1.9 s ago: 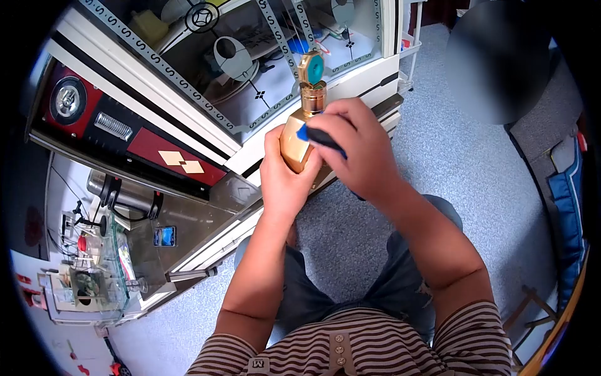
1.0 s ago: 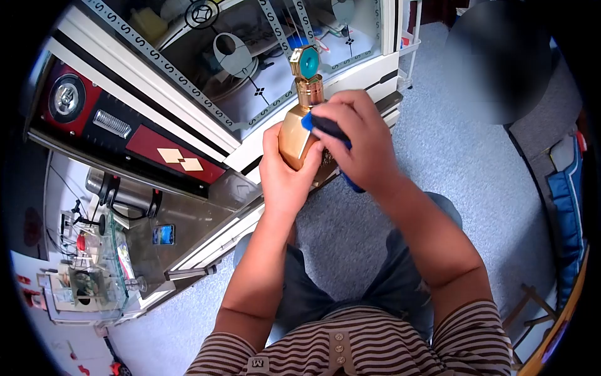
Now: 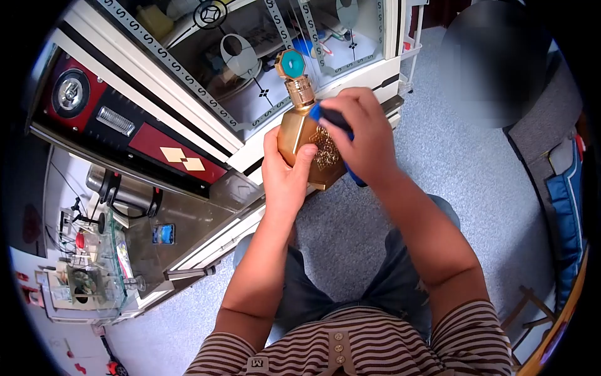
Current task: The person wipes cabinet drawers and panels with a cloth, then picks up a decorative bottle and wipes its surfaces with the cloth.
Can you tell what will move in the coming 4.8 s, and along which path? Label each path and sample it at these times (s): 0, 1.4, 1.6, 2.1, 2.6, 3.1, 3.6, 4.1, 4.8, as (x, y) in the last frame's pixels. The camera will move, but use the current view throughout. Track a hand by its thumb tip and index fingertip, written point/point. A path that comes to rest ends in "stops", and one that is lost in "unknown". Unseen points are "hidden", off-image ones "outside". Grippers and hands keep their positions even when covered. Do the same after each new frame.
gold octagonal bottle with teal cap: (310, 134) hidden (304, 129) (299, 127) (292, 124) (287, 124) (286, 123) (290, 124) (312, 134)
blue and black cloth: (342, 133) (350, 137) (320, 149) (314, 151) (311, 154) (306, 157) (307, 159) (314, 152) (352, 139)
right hand: (326, 123)/(327, 105) (338, 115)/(341, 97) (313, 153)/(313, 134) (311, 167)/(305, 147) (314, 164)/(308, 145) (309, 171)/(301, 155) (312, 168)/(306, 151) (313, 169)/(307, 148) (339, 114)/(343, 95)

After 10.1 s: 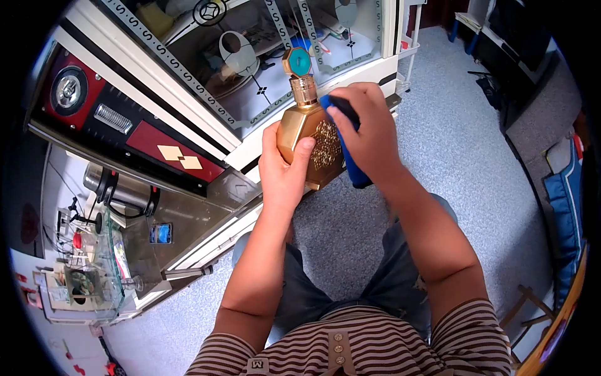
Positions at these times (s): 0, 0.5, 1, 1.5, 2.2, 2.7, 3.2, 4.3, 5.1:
gold octagonal bottle with teal cap: (309, 133) (310, 133) (309, 135) (303, 131) (304, 133) (294, 135) (301, 133) (298, 133) (293, 134)
blue and black cloth: (346, 141) (345, 142) (343, 144) (324, 145) (347, 136) (341, 139) (346, 134) (336, 139) (325, 146)
left hand: (313, 136)/(288, 123) (313, 136)/(288, 123) (316, 137)/(288, 124) (308, 129)/(285, 119) (305, 132)/(284, 122) (293, 133)/(276, 122) (303, 134)/(281, 122) (304, 133)/(281, 123) (297, 132)/(277, 122)
right hand: (335, 111)/(340, 93) (333, 115)/(337, 96) (330, 118)/(328, 100) (312, 122)/(304, 104) (332, 101)/(333, 84) (328, 105)/(327, 89) (335, 97)/(337, 83) (326, 105)/(326, 89) (314, 116)/(310, 99)

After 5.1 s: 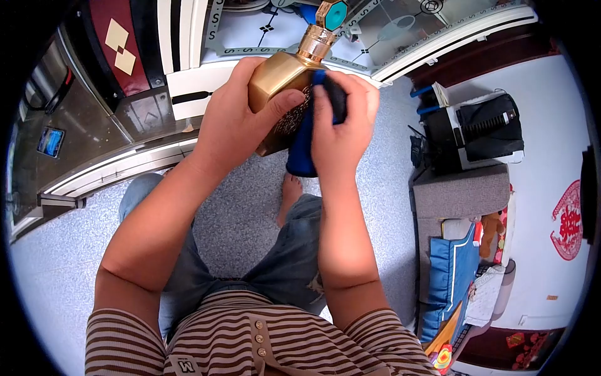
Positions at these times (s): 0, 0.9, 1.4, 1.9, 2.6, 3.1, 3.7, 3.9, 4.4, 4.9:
gold octagonal bottle with teal cap: (289, 93) (287, 93) (290, 94) (292, 94) (289, 75) (325, 128) (360, 163) (375, 173) (383, 149) (376, 140)
blue and black cloth: (309, 125) (298, 127) (303, 126) (307, 126) (317, 114) (345, 162) (378, 189) (393, 191) (391, 172) (392, 164)
left hand: (305, 97)/(273, 69) (303, 96)/(272, 69) (306, 97)/(273, 69) (307, 98)/(275, 71) (308, 100)/(276, 64) (335, 142)/(313, 103) (361, 158)/(349, 138) (381, 171)/(364, 148) (392, 151)/(377, 130) (387, 134)/(366, 119)
right hand: (317, 91)/(332, 74) (303, 96)/(317, 79) (310, 95)/(325, 77) (317, 92)/(331, 76) (332, 80)/(342, 70) (358, 134)/(371, 124) (383, 164)/(396, 154) (404, 165)/(416, 159) (405, 148)/(417, 147) (403, 133)/(413, 128)

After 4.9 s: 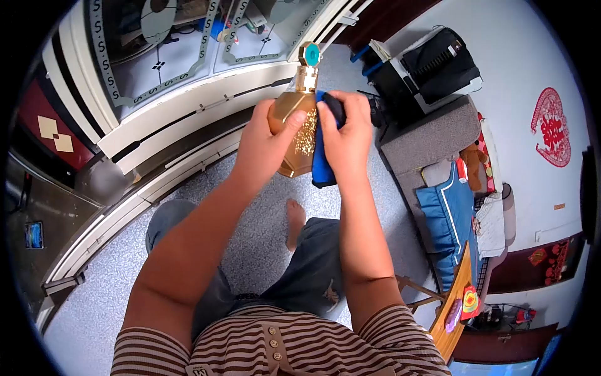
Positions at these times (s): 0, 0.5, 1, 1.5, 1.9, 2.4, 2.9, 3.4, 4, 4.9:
gold octagonal bottle with teal cap: (297, 124) (313, 129) (306, 137) (287, 134) (285, 132) (288, 133) (295, 135) stops
blue and black cloth: (322, 141) (325, 157) (318, 166) (302, 165) (304, 155) (306, 155) (313, 157) (317, 157) (307, 164) (320, 157)
left hand: (303, 114)/(282, 106) (316, 124)/(293, 110) (314, 132)/(289, 117) (292, 125)/(266, 114) (293, 125)/(267, 114) (296, 125)/(270, 113) (303, 128)/(277, 114) (307, 127)/(280, 111) (298, 121)/(271, 111) (299, 124)/(274, 113)
right hand: (323, 106)/(332, 96) (322, 134)/(334, 122) (312, 144)/(323, 129) (293, 141)/(304, 126) (302, 126)/(313, 114) (305, 125)/(315, 114) (314, 127)/(326, 116) (319, 128)/(330, 117) (298, 141)/(309, 127) (322, 125)/(334, 116)

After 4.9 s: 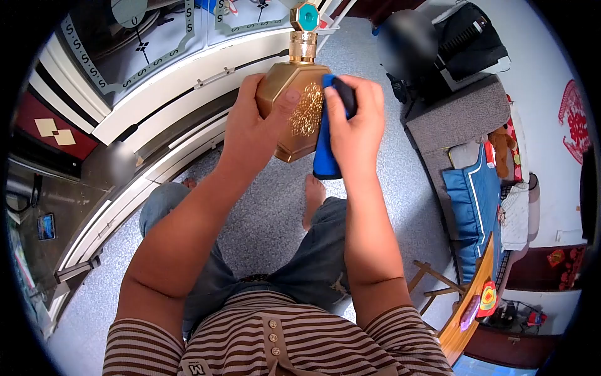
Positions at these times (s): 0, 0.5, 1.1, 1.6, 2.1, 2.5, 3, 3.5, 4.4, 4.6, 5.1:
gold octagonal bottle with teal cap: (296, 102) (295, 101) (294, 100) (289, 93) (281, 85) (279, 81) (277, 81) (278, 82) (284, 85) (282, 86) (300, 90)
blue and black cloth: (328, 129) (330, 130) (316, 131) (314, 133) (311, 135) (324, 131) (319, 133) (319, 132) (326, 133) (303, 137) (328, 139)
left hand: (296, 89)/(272, 80) (295, 88)/(270, 78) (293, 85)/(270, 78) (282, 76)/(263, 78) (265, 66)/(258, 74) (253, 61)/(257, 71) (253, 61)/(256, 71) (253, 62)/(255, 72) (261, 62)/(260, 74) (260, 63)/(261, 73) (281, 75)/(279, 75)
right hand: (329, 92)/(342, 81) (333, 94)/(345, 83) (314, 100)/(325, 84) (308, 104)/(319, 88) (303, 108)/(314, 92) (322, 99)/(331, 86) (313, 103)/(324, 88) (316, 102)/(326, 88) (320, 102)/(331, 88) (294, 125)/(299, 103) (333, 93)/(339, 84)

